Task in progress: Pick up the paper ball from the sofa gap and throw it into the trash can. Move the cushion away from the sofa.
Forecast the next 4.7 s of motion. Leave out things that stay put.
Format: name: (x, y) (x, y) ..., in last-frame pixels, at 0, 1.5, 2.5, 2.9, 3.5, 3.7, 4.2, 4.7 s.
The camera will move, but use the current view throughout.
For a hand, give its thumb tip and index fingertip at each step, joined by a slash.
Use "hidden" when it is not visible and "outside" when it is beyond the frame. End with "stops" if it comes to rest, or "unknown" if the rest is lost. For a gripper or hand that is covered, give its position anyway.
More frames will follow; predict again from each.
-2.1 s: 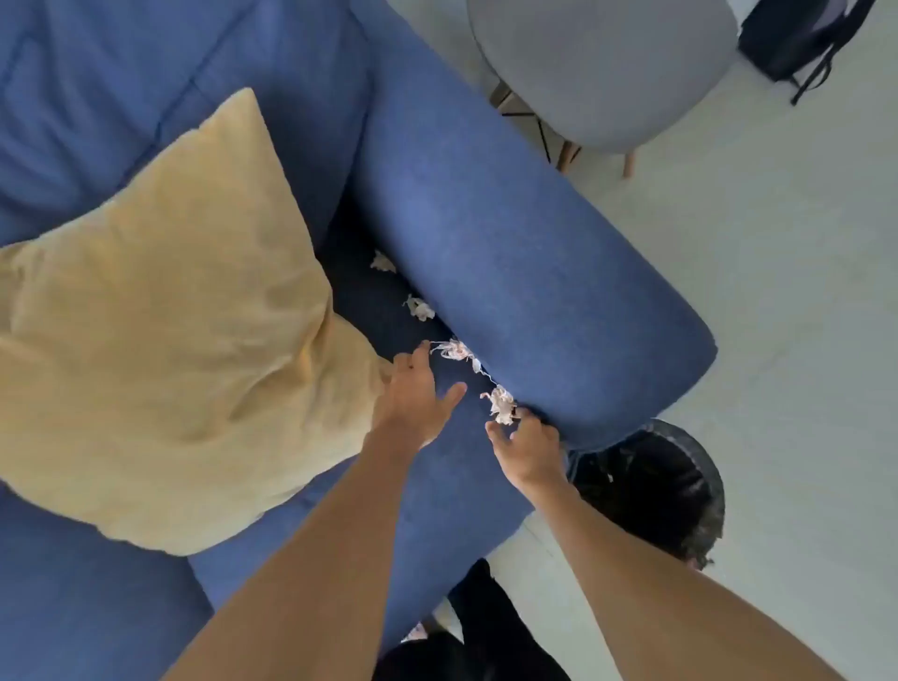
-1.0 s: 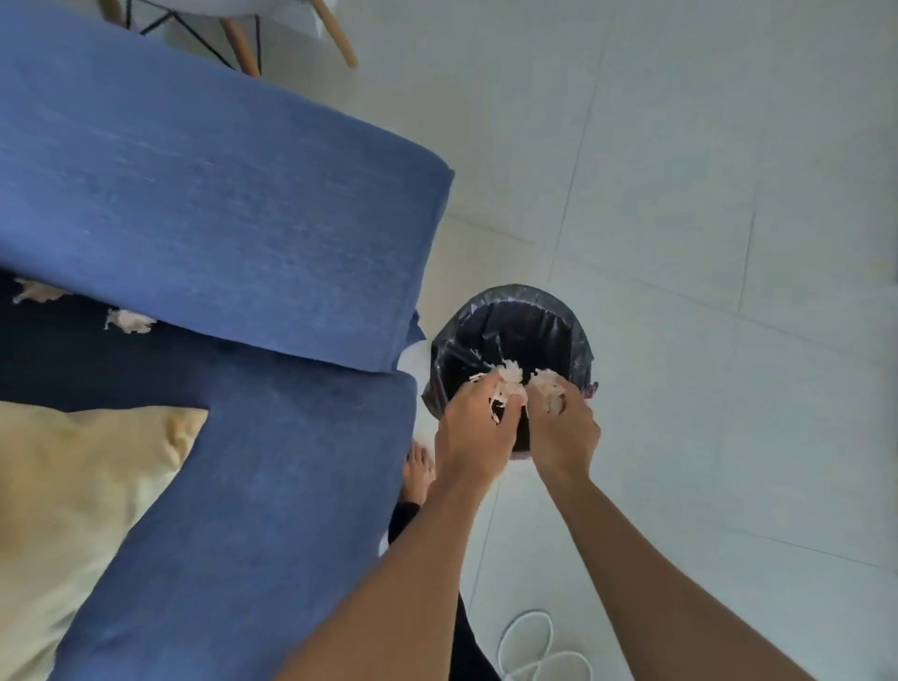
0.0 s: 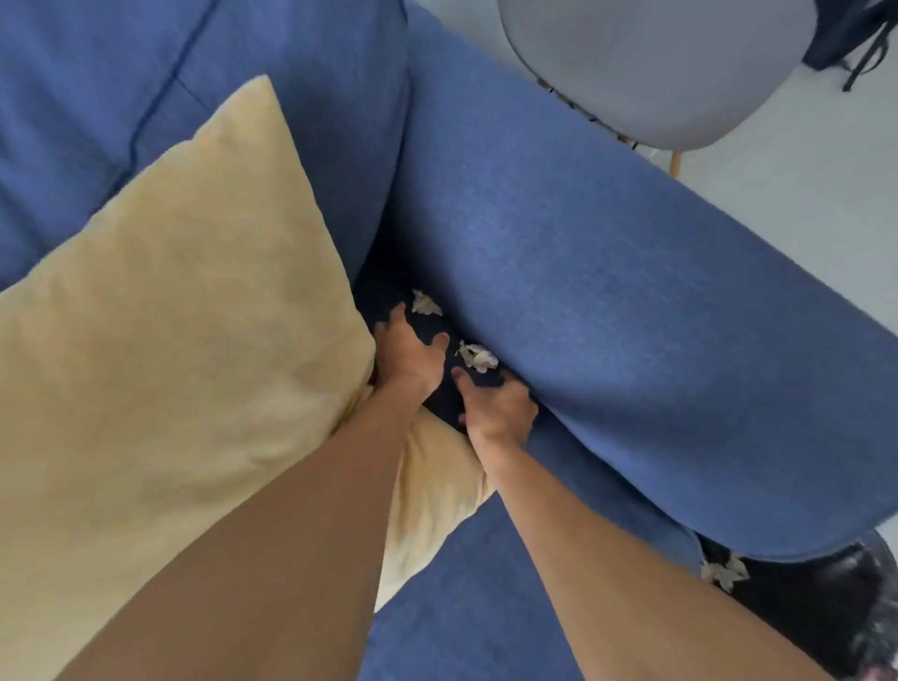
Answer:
yellow square cushion: (189, 379) (189, 379) (229, 452) outside outside stops
white shredded paper ball: hidden hidden hidden (285, 369) (285, 369) (285, 369) (313, 348) (463, 495)
white shredded paper ball: hidden hidden hidden (229, 424) (229, 424) (229, 424) (246, 405) (370, 499)
left hand: (443, 335)/(397, 302) (780, 658)/(748, 607) outside outside outside outside (248, 389)/(247, 413) (372, 493)/(373, 487)
right hand: (456, 357)/(484, 368) (810, 665)/(803, 626) (149, 636)/(185, 534) outside (98, 637)/(150, 638) (225, 497)/(259, 461) (289, 354)/(324, 348) (452, 490)/(447, 486)

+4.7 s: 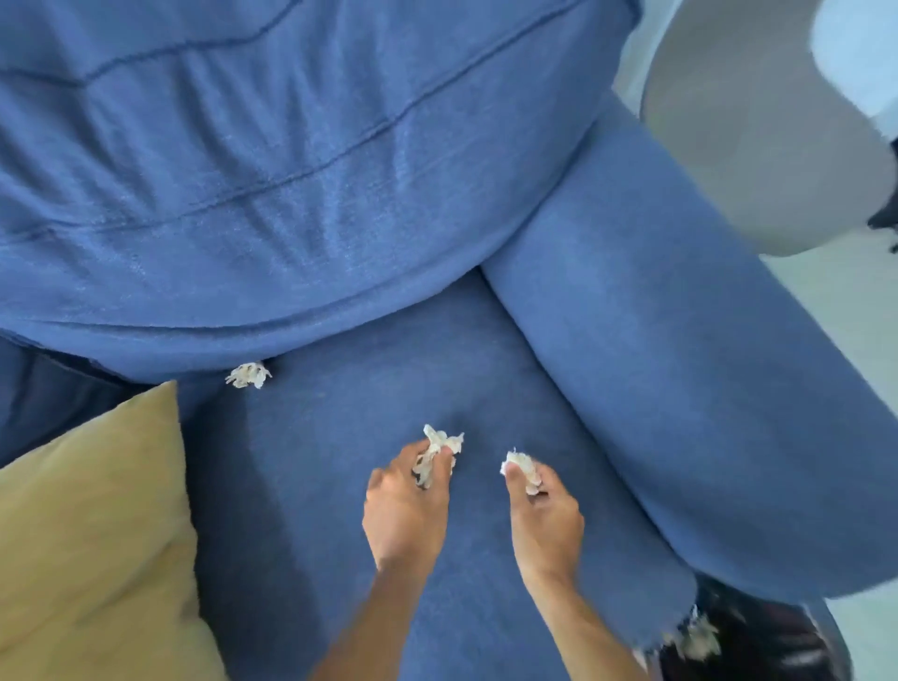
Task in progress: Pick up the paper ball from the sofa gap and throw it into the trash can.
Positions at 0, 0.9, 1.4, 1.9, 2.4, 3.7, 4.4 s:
white shredded paper ball: (248, 375) (248, 375) (248, 375) (250, 371) (526, 480) hidden hidden
thin white paper strip: hidden hidden hidden hidden (280, 398) (280, 398) (312, 398)
left hand: (443, 446)/(438, 444) (601, 571)/(591, 547) (255, 431)/(223, 418) (238, 439)/(204, 412) (499, 473)/(479, 422) (359, 469)/(326, 424) (287, 428)/(247, 398)
right hand: (511, 465)/(507, 461) (644, 614)/(641, 594) (291, 420)/(311, 397) (226, 374)/(255, 386) (511, 476)/(510, 494) (404, 504)/(405, 487) (325, 401)/(322, 408)

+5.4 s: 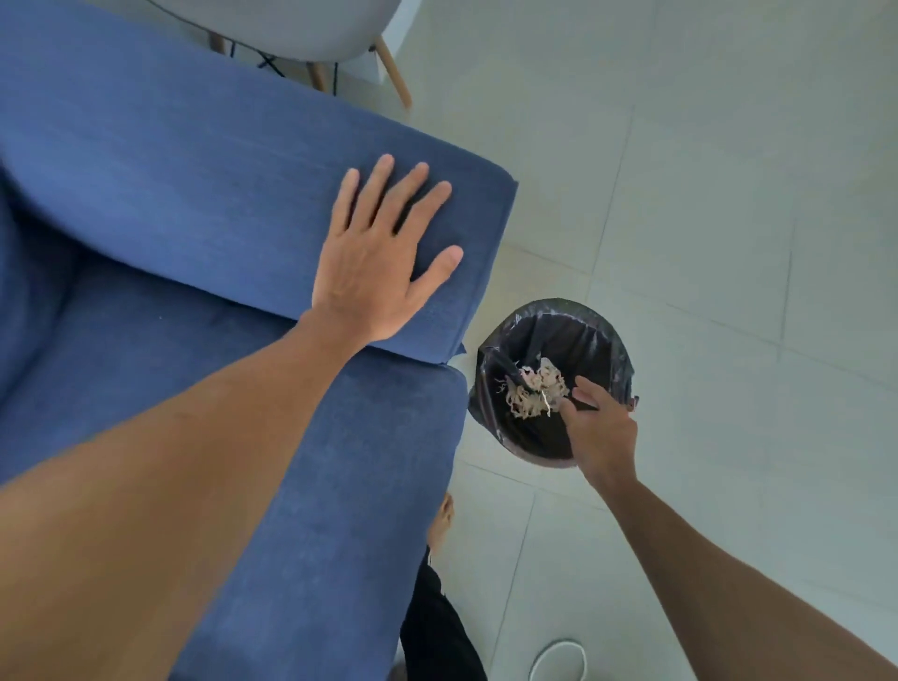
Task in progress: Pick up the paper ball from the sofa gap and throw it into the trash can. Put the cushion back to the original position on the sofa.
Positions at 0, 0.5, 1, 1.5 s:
left hand: (450, 243)/(431, 184) (15, 610)/outside outside outside
right hand: (564, 396)/(573, 382) (227, 557)/(194, 580) outside outside

